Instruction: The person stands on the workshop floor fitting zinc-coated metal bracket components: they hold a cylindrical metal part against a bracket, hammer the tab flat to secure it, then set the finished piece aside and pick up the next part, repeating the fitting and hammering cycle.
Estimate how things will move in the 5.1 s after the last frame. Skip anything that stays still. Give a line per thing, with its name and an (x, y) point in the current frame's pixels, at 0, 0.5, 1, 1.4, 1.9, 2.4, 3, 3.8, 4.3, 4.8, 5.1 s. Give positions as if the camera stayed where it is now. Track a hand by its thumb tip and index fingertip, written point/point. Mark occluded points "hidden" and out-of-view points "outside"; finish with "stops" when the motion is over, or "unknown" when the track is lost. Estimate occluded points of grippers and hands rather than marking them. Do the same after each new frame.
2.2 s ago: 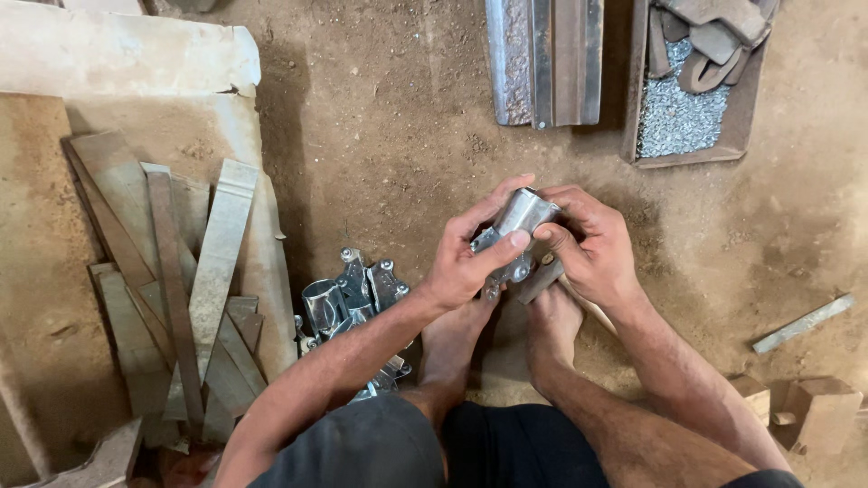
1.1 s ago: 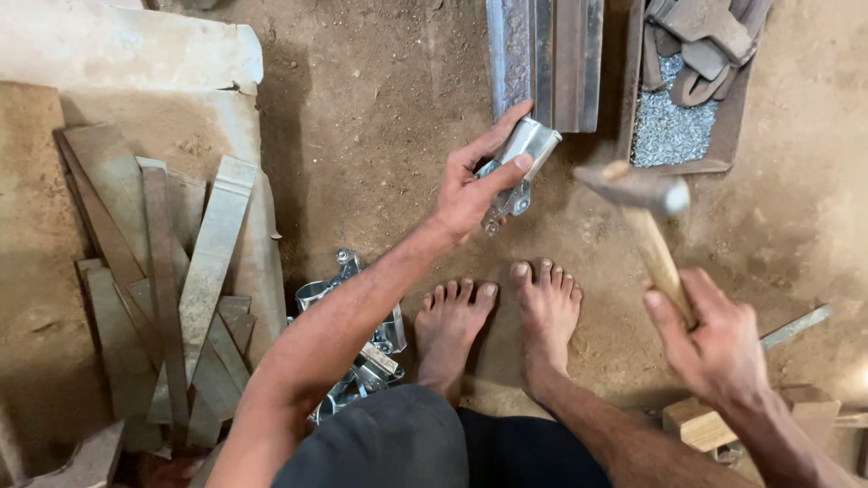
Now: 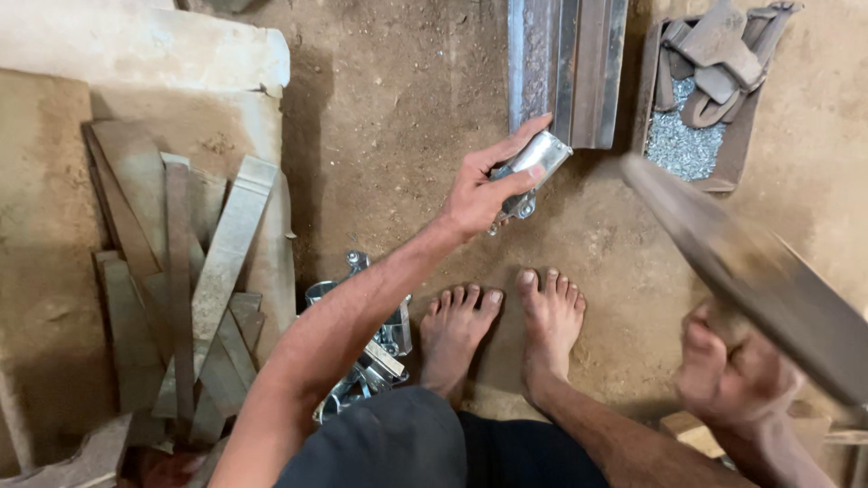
wooden-handled hammer: (739, 291) (816, 231) (610, 257) (586, 286) (586, 286) (586, 286) (586, 286) (586, 286) (612, 276) (653, 206) (638, 190)
zinc-coated cylindrical bracket: (533, 169) (521, 164) (519, 162) (484, 198) (475, 207) (500, 211) (495, 214) (503, 185) (507, 151) stops
left hand: (544, 169)/(548, 114) (539, 160)/(545, 102) (536, 162)/(538, 99) (470, 210)/(474, 179) (487, 261)/(478, 175) (507, 221)/(514, 179) (505, 212)/(518, 180) (513, 198)/(529, 152) (519, 165)/(519, 136) (513, 174)/(517, 144) (513, 173)/(516, 142)
right hand: (658, 278)/(676, 265) (644, 301)/(667, 291) (606, 313)/(627, 314) (674, 190)/(670, 193) (688, 144)/(680, 140) (576, 169)/(578, 159) (502, 215)/(501, 186) (580, 257)/(602, 230) (627, 331)/(650, 309) (658, 281)/(672, 265) (648, 261)/(654, 257)

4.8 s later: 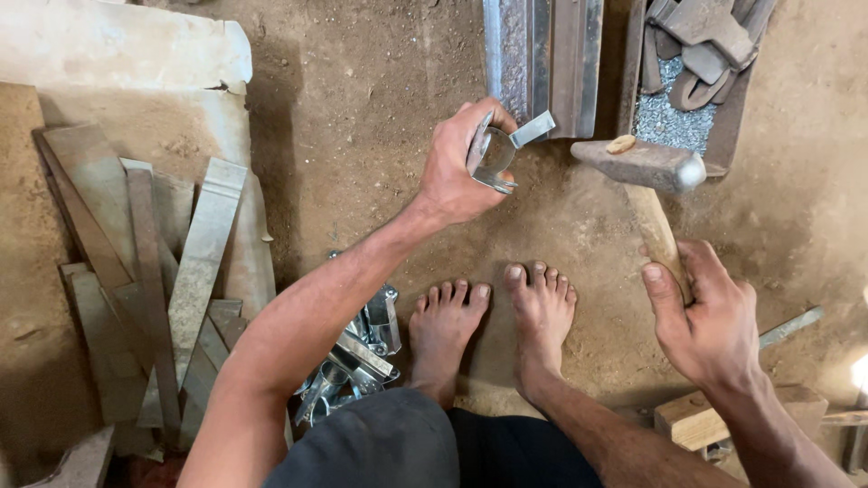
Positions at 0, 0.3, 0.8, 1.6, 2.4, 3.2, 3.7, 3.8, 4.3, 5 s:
wooden-handled hammer: (646, 201) (629, 185) (662, 221) (602, 167) (656, 218) (693, 225) (610, 215) (626, 217) (644, 158) (544, 279)
zinc-coated cylindrical bracket: (494, 153) (492, 151) (493, 147) (489, 144) (487, 140) (485, 135) (486, 133) (498, 132) (513, 105) (465, 210)
left hand: (501, 169)/(503, 138) (501, 168)/(502, 136) (501, 166)/(499, 129) (493, 165)/(497, 131) (492, 164)/(495, 128) (493, 158)/(496, 121) (501, 166)/(502, 121) (513, 154)/(525, 117) (525, 139)/(532, 101) (513, 252)/(516, 218)
right hand: (654, 274)/(668, 257) (643, 254)/(650, 249) (653, 266)/(678, 221) (625, 257)/(648, 254) (635, 264)/(639, 275) (654, 267)/(669, 253) (621, 285)/(639, 286) (634, 288)/(652, 307) (644, 242)/(651, 240) (567, 298)/(580, 276)

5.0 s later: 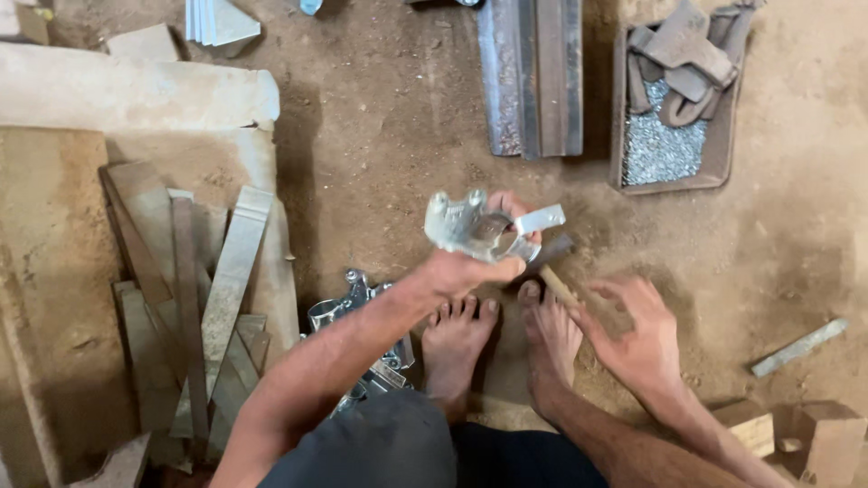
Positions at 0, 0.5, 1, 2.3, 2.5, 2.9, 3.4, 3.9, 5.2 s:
zinc-coated cylindrical bracket: (477, 228) (482, 270) (492, 164) hidden hidden hidden hidden hidden hidden
zinc-coated cylindrical bracket: outside outside outside (484, 263) (488, 265) (490, 268) (516, 269) (515, 249) (508, 210)
left hand: (524, 265)/(525, 234) (511, 296)/(518, 266) (518, 208)/(516, 177) (502, 243)/(498, 204) (512, 263)/(497, 213) (517, 281)/(494, 198) (508, 266)/(533, 212) (475, 234)/(525, 200) (516, 212)/(516, 162)
right hand: (581, 312)/(593, 290) (517, 266)/(536, 279) (658, 151)/(664, 145) (541, 173)/(547, 164) (528, 156)/(542, 146) (530, 161)/(544, 146) (537, 275)/(535, 258) (532, 249)/(537, 232) (581, 340)/(599, 320)

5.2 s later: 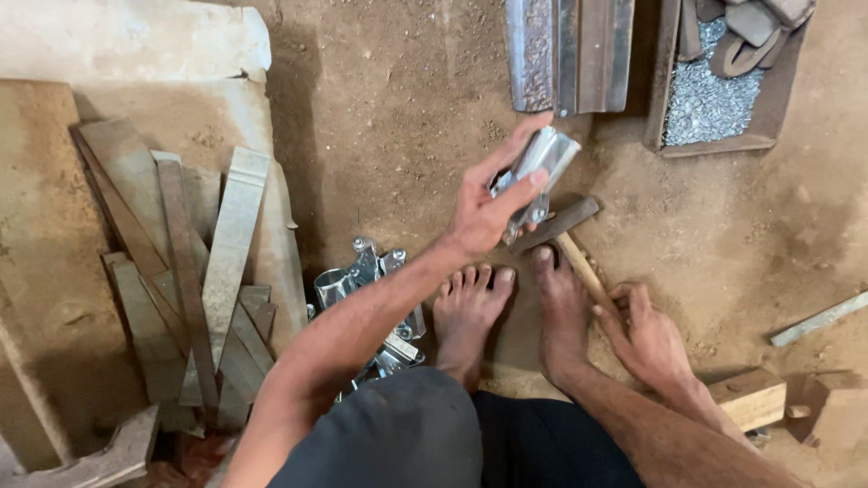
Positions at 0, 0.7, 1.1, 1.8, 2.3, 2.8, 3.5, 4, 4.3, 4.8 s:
wooden-handled hammer: (574, 253) (660, 188) (648, 148) (671, 177) (618, 236) (590, 267) stops
zinc-coated cylindrical bracket: (537, 176) (537, 148) (535, 143) (538, 141) (541, 138) (520, 153) (476, 190) (494, 175) (518, 186) (518, 199)
left hand: (543, 178)/(545, 121) (547, 148)/(548, 88) (546, 147)/(550, 87) (544, 144)/(551, 87) (548, 141)/(554, 81) (516, 163)/(504, 98) (498, 192)/(477, 168) (510, 184)/(512, 136) (518, 200)/(540, 155) (522, 195)/(536, 162)
right hand: (597, 309)/(616, 289) (692, 264)/(714, 273) (703, 272)/(714, 276) (697, 245)/(725, 239) (671, 239)/(695, 235) (632, 316)/(644, 303) (694, 109)/(704, 102) (687, 118)/(694, 110) (567, 108)/(576, 88) (542, 202)/(531, 170)

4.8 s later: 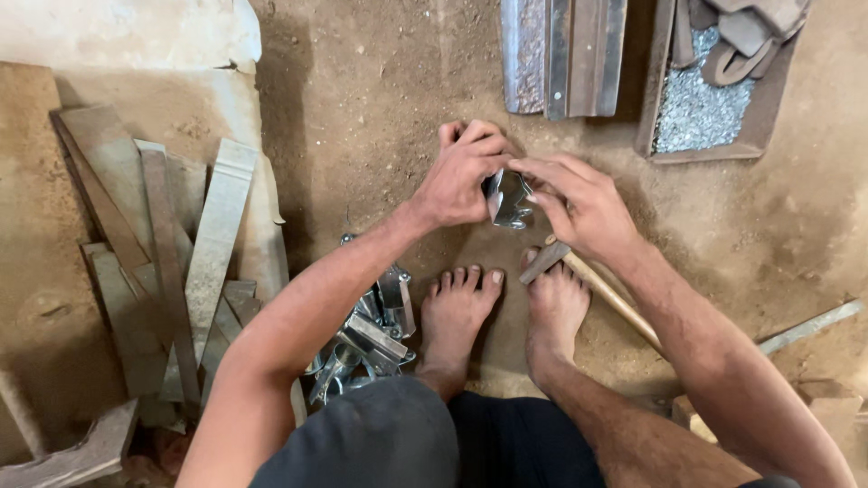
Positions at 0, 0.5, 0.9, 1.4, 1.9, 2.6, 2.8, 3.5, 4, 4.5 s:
wooden-handled hammer: (580, 271) (580, 271) (580, 271) (594, 259) (673, 179) (625, 140) (715, 223) (738, 266) (620, 159) (650, 239)
zinc-coated cylindrical bracket: (509, 198) (510, 201) (508, 195) (505, 115) (507, 134) (511, 125) (507, 126) (505, 124) (503, 119) (428, 92)
left hand: (512, 194)/(527, 161) (517, 195)/(534, 158) (527, 207)/(537, 159) (512, 123)/(512, 94) (514, 142)/(517, 115) (509, 143)/(519, 110) (509, 147)/(516, 109) (505, 146)/(513, 107) (508, 138)/(516, 101) (425, 145)/(422, 65)
right hand: (533, 202)/(522, 169) (525, 166)/(527, 147) (565, 214)/(578, 178) (629, 320)/(646, 297) (685, 272)/(713, 236) (655, 243)/(679, 200) (673, 248)/(697, 212) (735, 258)/(764, 262) (627, 230)/(646, 225) (652, 298)/(658, 305)

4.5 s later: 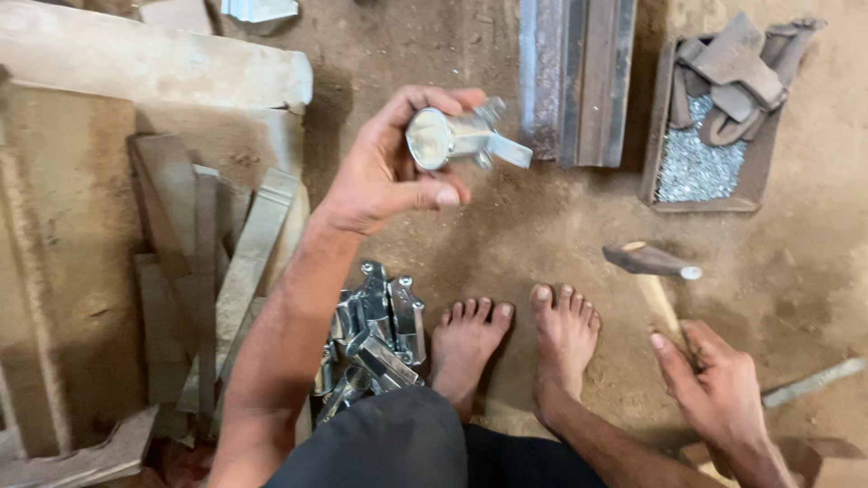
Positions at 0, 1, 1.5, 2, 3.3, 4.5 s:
wooden-handled hammer: (654, 282) (726, 195) (693, 115) (664, 268) (586, 267) (586, 267)
zinc-coated cylindrical bracket: (452, 138) (556, 107) (558, 110) (603, 63) outside hidden
left hand: (452, 185)/(454, 118) (580, 149)/(572, 76) (577, 158)/(567, 87) (609, 132)/(591, 37) (483, 130)/(491, 109) (416, 20)/outside
right hand: (656, 340)/(663, 348) (706, 298)/(746, 248) (706, 224)/(748, 154) (657, 311)/(688, 284) (678, 174)/(687, 170) (696, 165)/(703, 161)

